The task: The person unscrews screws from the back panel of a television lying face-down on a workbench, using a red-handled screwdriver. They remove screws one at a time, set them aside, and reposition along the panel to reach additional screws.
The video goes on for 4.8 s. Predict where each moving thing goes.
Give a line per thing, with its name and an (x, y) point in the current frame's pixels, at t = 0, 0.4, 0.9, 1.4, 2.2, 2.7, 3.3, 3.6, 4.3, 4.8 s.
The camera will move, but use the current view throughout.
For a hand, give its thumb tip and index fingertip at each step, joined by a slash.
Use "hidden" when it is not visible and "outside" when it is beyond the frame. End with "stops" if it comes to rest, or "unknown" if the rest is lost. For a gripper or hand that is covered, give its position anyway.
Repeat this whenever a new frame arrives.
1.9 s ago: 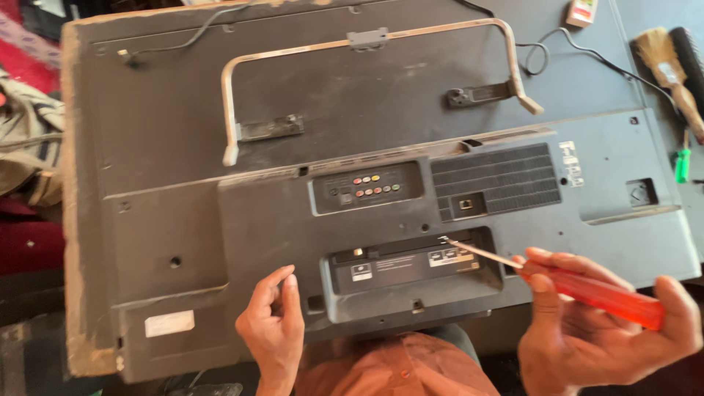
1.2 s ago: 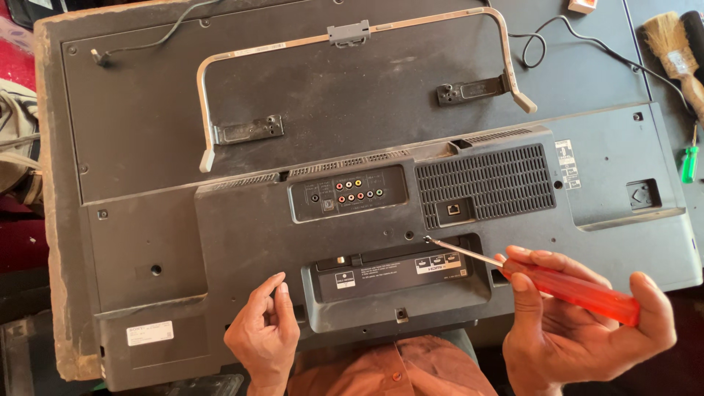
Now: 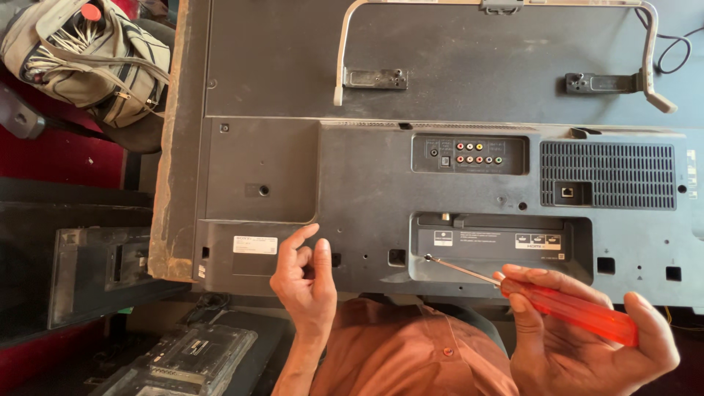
red-handled screwdriver: (541, 299) (517, 307) (474, 298) (446, 290) (408, 280) (390, 276) (381, 281) (380, 284) (383, 285) (387, 277)
small black screw: (428, 257) (407, 264) (383, 266) (376, 266) (371, 266) (362, 269) stops
left hand: (323, 241)/(314, 225) (306, 242)/(299, 228) (307, 244)/(300, 229) (305, 245)/(297, 230) (305, 245)/(298, 231) (303, 246)/(295, 231) (294, 245)/(285, 230) stops
right hand: (522, 290)/(613, 300) (497, 296)/(585, 309) (460, 283)/(532, 289) (432, 281)/(488, 275) (408, 285)/(421, 256) (384, 282)/(398, 256) (392, 290)/(387, 261) (383, 283)/(386, 263) (383, 281)/(390, 255) (382, 275)/(397, 248)

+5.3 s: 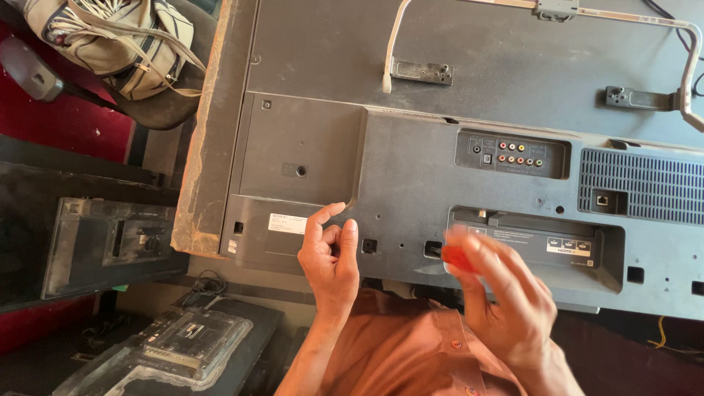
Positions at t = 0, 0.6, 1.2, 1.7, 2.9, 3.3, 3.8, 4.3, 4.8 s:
red-handled screwdriver: (456, 255) (486, 257) (488, 254) (488, 253) (624, 275) outside outside outside outside
small black screw: hidden hidden hidden hidden hidden (544, 246) (577, 278) (634, 276) (696, 228)
left hand: (351, 223)/(343, 208) (351, 223)/(342, 208) (352, 222)/(344, 208) (352, 222)/(344, 208) (432, 234)/(440, 229) (541, 241)/(553, 242) (566, 270)/(571, 268) (606, 277)/(607, 266) (574, 255)/(572, 251)
right hand: (455, 257)/(469, 231) (471, 255)/(523, 224) (472, 255)/(521, 224) (472, 255)/(520, 222) (593, 275)/(683, 254) (695, 285)/outside outside outside outside

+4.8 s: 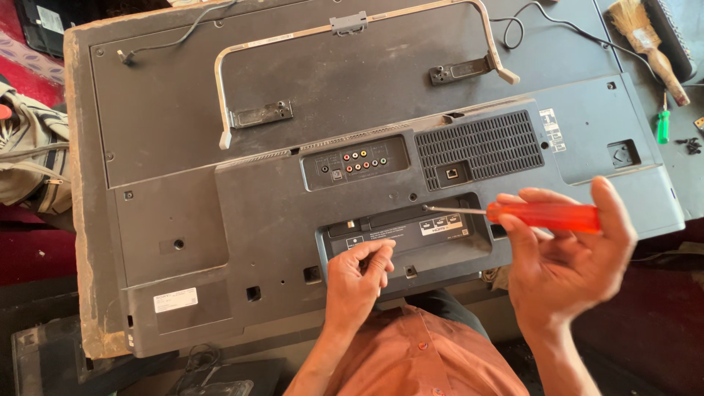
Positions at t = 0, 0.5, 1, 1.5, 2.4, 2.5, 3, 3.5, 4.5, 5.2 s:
red-handled screwdriver: (520, 215) (485, 195) (472, 194) (451, 181) (426, 190) (425, 183) (428, 184) (421, 188) (427, 194) (425, 198)
small black screw: (426, 208) (415, 197) stops
small black screw: hidden hidden hidden hidden hidden hidden (344, 249) (350, 243) hidden (375, 247)
left hand: (389, 250)/(394, 244) (372, 240)/(384, 235) (371, 238)/(383, 233) (370, 237)/(382, 232) (368, 240)/(380, 235) (366, 242)/(378, 235) (356, 252)/(371, 227) (356, 258)/(371, 227) (359, 240)/(369, 244) (373, 253)/(380, 240)
right hand: (514, 212)/(595, 189) (479, 194)/(546, 169) (463, 196)/(524, 168) (450, 184)/(489, 140) (414, 182)/(450, 150) (416, 183)/(442, 137) (417, 176)/(447, 136) (428, 180)/(429, 137) (410, 202)/(431, 160) (428, 178)/(433, 155)

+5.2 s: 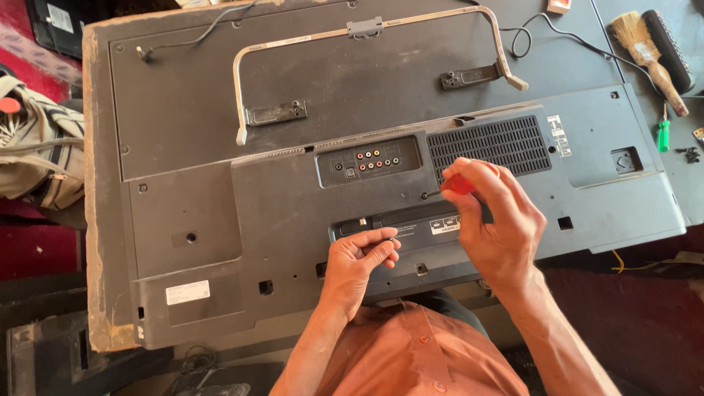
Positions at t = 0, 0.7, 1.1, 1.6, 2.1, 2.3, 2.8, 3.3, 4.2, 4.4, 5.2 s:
red-handled screwdriver: (453, 187) (442, 182) (447, 190) (391, 261) (421, 275) (435, 282) (480, 304) (486, 298) (452, 288) (441, 297) (431, 301)
small black screw: (393, 241) (394, 240) (391, 243) (387, 247) hidden hidden hidden (420, 274) (412, 272) stops
left hand: (391, 246)/(397, 235) (391, 242)/(398, 232) (375, 244)/(383, 237) (352, 262)/(359, 255) (342, 272)/(349, 268) (354, 278)/(359, 276) (392, 286)/(406, 273) (386, 286)/(420, 267) (391, 279)/(412, 257) (402, 297)/(409, 265) (407, 305)/(409, 269)
right hand: (455, 169)/(464, 145) (433, 183)/(446, 156) (431, 195)/(466, 158) (371, 218)/(397, 184) (367, 215)/(397, 181) (378, 220)/(412, 187) (455, 283)/(517, 271) (475, 291)/(550, 293) (445, 291)/(487, 277) (432, 292)/(470, 287) (431, 295)/(457, 277)

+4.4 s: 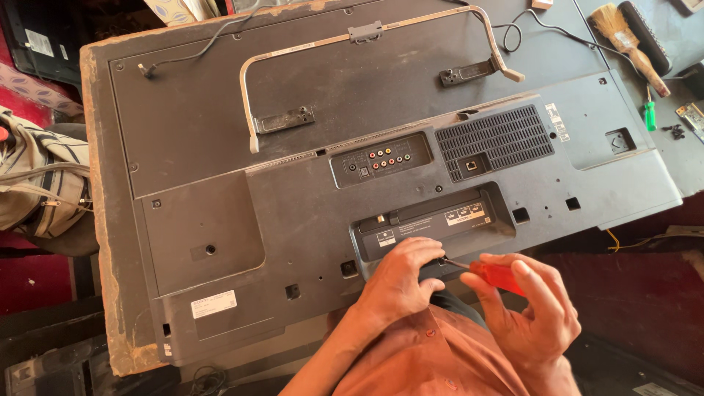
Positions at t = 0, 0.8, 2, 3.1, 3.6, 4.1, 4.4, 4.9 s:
red-handled screwdriver: (491, 274) (484, 278) (495, 279) (490, 273) (498, 275) (535, 281) (574, 282) outside
left hand: (437, 285)/(440, 253) (442, 292)/(441, 257) (443, 295)/(433, 256) (441, 291)/(435, 253) (448, 293)/(437, 246) (453, 278)/(442, 251) (461, 259)/(457, 257) (479, 247)/(476, 245)
right hand: (476, 272)/(522, 260) (480, 273)/(510, 251) (488, 282)/(514, 261) (485, 276)/(517, 252) (483, 277)/(532, 247) (518, 266)/(578, 251) (554, 271)/(628, 264) (687, 243)/outside

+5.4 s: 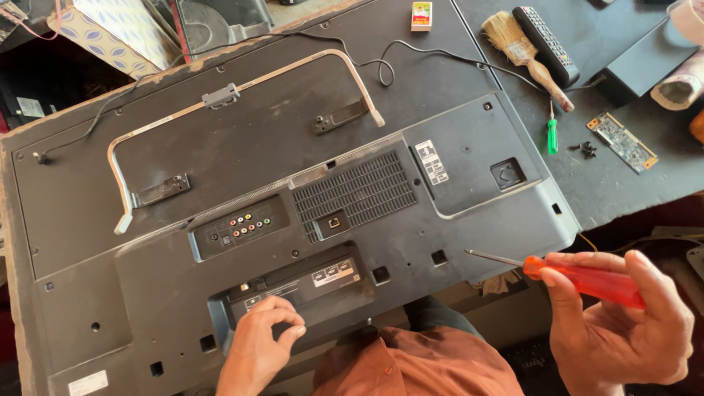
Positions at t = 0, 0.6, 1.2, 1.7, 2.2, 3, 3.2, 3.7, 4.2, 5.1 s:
red-handled screwdriver: (561, 274) (592, 216) (544, 208) (502, 218) (345, 254) (313, 247) (364, 255) (488, 223) (510, 199) (490, 154)
small black screw: hidden hidden hidden hidden hidden hidden (309, 272) (393, 231) (409, 215) (418, 160)
left hand: (299, 330)/(297, 322) (300, 325)/(298, 320) (295, 323)/(293, 320) (275, 312)/(274, 310) (276, 337)/(275, 331) (276, 316)/(275, 312) (303, 279)/(303, 271) (382, 232)/(387, 225) (401, 215)/(405, 211) (415, 176)/(415, 165)
right hand: (553, 264)/(625, 259) (581, 213)/(648, 197) (542, 211)/(551, 213) (515, 225)/(526, 221) (350, 243)/(366, 225) (318, 239)/(340, 212) (370, 253)/(412, 224) (490, 233)/(551, 203) (507, 209)/(568, 175) (481, 156)/(533, 129)

